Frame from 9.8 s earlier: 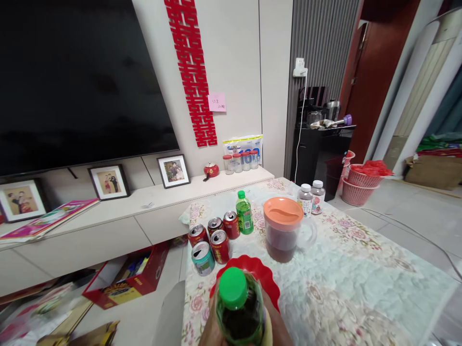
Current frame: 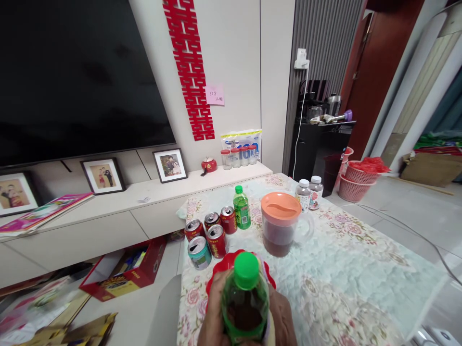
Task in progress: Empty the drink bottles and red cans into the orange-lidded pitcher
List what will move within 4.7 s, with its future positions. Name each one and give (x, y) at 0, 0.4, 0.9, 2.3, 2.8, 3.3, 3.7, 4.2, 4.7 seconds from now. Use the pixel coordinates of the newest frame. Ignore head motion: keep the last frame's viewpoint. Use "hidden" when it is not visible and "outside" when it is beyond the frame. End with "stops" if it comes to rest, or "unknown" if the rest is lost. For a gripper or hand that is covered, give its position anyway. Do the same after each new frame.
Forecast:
green plastic bottle: hidden hidden (211, 275) hidden hidden (299, 200) stops
green plastic bottle: (242, 210) (242, 210) (242, 210) (242, 210) (242, 210) (242, 210) (242, 213) (246, 216) (245, 283)
green bottle cap: (239, 188) (239, 188) (239, 188) (239, 188) (239, 188) (239, 188) (245, 189) (259, 191) (239, 271)

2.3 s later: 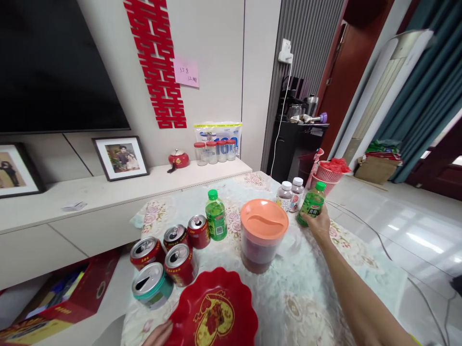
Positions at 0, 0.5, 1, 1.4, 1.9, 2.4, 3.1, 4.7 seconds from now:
green plastic bottle: (216, 218) (216, 218) (216, 218) (217, 221) (221, 233) (217, 324) (218, 321) hidden
green bottle cap: (213, 194) (213, 194) (213, 194) (221, 198) (240, 206) (206, 341) (202, 338) (279, 323)

